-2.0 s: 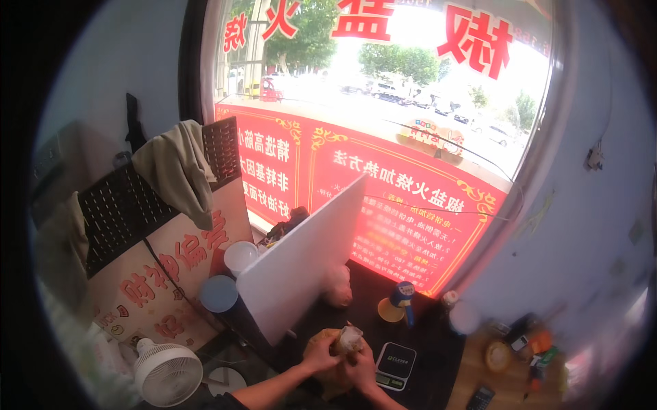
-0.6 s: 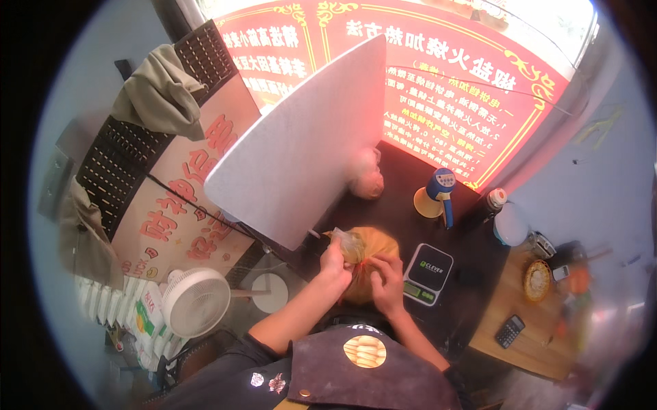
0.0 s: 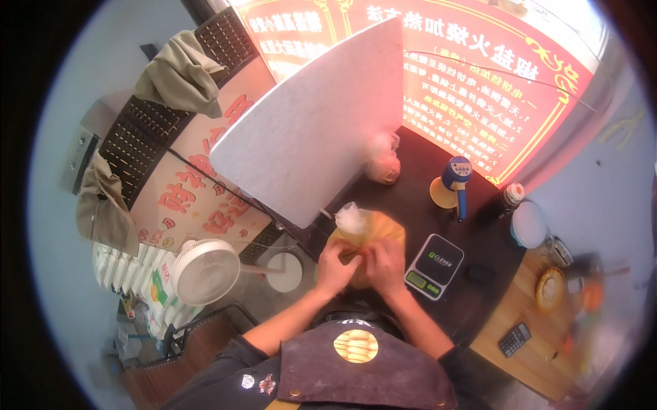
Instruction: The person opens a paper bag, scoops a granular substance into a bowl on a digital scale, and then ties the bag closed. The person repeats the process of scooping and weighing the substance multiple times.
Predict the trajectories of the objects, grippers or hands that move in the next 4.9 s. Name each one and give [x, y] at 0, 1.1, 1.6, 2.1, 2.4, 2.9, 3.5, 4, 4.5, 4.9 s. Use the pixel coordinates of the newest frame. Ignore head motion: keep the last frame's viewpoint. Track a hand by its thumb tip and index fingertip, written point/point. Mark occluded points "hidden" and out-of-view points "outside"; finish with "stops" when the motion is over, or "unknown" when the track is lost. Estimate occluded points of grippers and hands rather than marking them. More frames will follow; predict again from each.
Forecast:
brown paper bag: [368, 242] [364, 241] [365, 241] [365, 241] [366, 243] [364, 251] [362, 254] [371, 253] [372, 248] [371, 247]
red string: [359, 252] [359, 258] [363, 253] [362, 256] [360, 252] [380, 248] [371, 258] [302, 229] [448, 214] [537, 293]
left hand: [360, 256]/[354, 250] [368, 273]/[364, 274] [361, 263]/[360, 265] [358, 261]/[358, 261] [351, 247]/[354, 248] [356, 192]/[381, 209] [328, 221]/[345, 214] [335, 251]/[337, 245] [358, 264]/[352, 244] [373, 258]/[364, 234]
right hand: [367, 252]/[371, 248] [369, 256]/[374, 252] [373, 256]/[378, 252] [373, 261]/[380, 251] [372, 254]/[375, 251] [381, 255]/[386, 251] [372, 230]/[373, 225] [326, 236]/[334, 241] [556, 185]/[548, 186] unknown

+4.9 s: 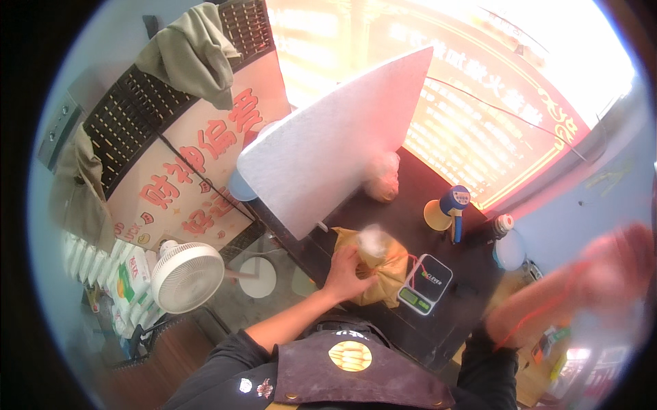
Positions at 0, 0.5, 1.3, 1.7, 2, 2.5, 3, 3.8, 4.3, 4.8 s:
red string: [534, 310] [405, 203] [401, 210] stops
red string: hidden hidden hidden [473, 213] [556, 198] hidden hidden hidden hidden hidden
left hand: [375, 276]/[367, 252] [373, 273]/[366, 250] [365, 260]/[369, 245] [360, 268]/[368, 253] [374, 273]/[369, 249] [359, 247]/[367, 249] [354, 262]/[351, 261] [364, 229]/[372, 214] [375, 230]/[379, 228] [383, 232]/[381, 225]
right hand: [635, 237]/[635, 221] [412, 178]/[414, 164] [356, 233]/[356, 228] [543, 181]/[544, 167] [570, 222]/[569, 223] [504, 254]/[505, 251] [374, 273]/[378, 258] [373, 317]/[377, 317] [369, 292]/[390, 278] [401, 327]/[406, 325]

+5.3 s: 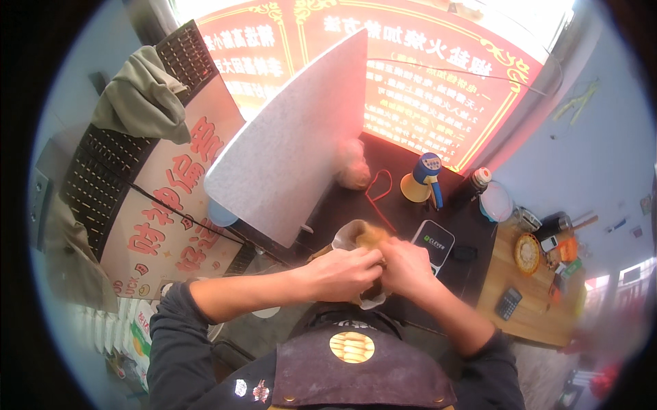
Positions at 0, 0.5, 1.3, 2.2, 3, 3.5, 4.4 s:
brown paper bag: [361, 251] [362, 260] [361, 262] [369, 264] [365, 259] stops
left hand: [364, 285]/[372, 272] [355, 291]/[359, 279] [370, 320]/[382, 309] [376, 313]/[383, 304] [367, 270]/[362, 257] [371, 276]/[360, 256] [368, 270]/[361, 256]
right hand: [386, 267]/[388, 255] [403, 265]/[399, 261] [370, 267]/[364, 257] [379, 251]/[374, 240] [363, 275]/[354, 256] [370, 264]/[359, 255] [364, 277]/[353, 263]

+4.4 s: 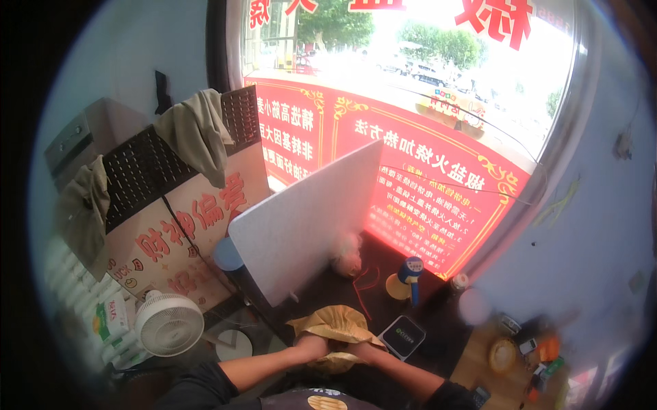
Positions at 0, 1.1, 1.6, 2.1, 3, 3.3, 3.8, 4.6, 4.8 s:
right hand: [331, 347]/[325, 334] [324, 354]/[318, 349] [322, 343]/[318, 338] [322, 339]/[319, 334] [323, 338]/[321, 334] [324, 341]/[322, 336] [327, 345]/[326, 340] stops

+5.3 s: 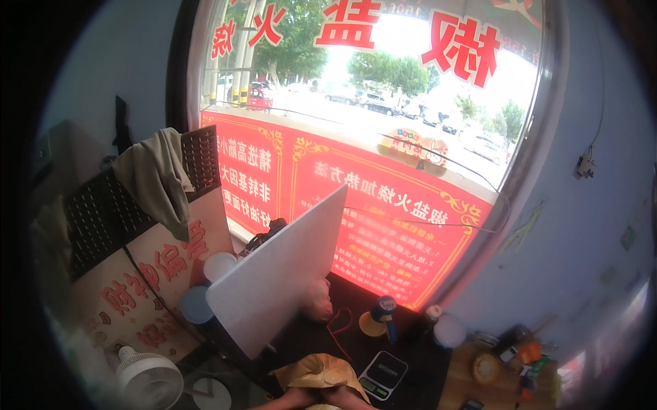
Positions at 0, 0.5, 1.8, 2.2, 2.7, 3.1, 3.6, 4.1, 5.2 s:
red string: hidden hidden hidden hidden hidden hidden [322, 393] [325, 402] [326, 407]
left hand: [326, 391]/[328, 383] [325, 389]/[325, 383] [325, 385]/[323, 378] [326, 388]/[325, 379] [324, 390]/[324, 386] [324, 383]/[324, 379] [328, 382]/[327, 374] [332, 395]/[331, 386] [329, 400]/[320, 399]
right hand: [312, 391]/[312, 386] [317, 395]/[314, 387] [320, 390]/[311, 389] [329, 380]/[322, 373] [328, 389]/[327, 383] [324, 389]/[322, 381] [319, 386]/[317, 380] [326, 391]/[325, 386] [335, 373]/[329, 369]

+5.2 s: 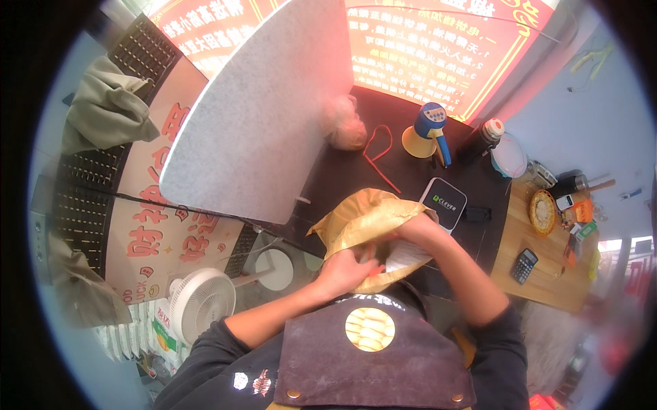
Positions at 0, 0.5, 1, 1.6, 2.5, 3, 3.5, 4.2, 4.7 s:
red string: [376, 271] [381, 251] [373, 237] [388, 235] [365, 231] [382, 247] [379, 247] [399, 243] [418, 238]
left hand: [378, 262]/[369, 259] [367, 247]/[367, 244] [366, 238]/[364, 234] [370, 238]/[369, 236] [372, 241]/[373, 240] [383, 250]/[381, 249] [378, 242]/[381, 242] [383, 274]/[379, 282] [402, 229]/[401, 218]
right hand: [381, 221]/[374, 217] [377, 255]/[374, 251] [367, 251]/[359, 247] [367, 246]/[361, 240] [370, 253]/[365, 247] [361, 242]/[358, 235] [367, 241]/[364, 233] [388, 249]/[384, 239] [388, 226]/[385, 229]

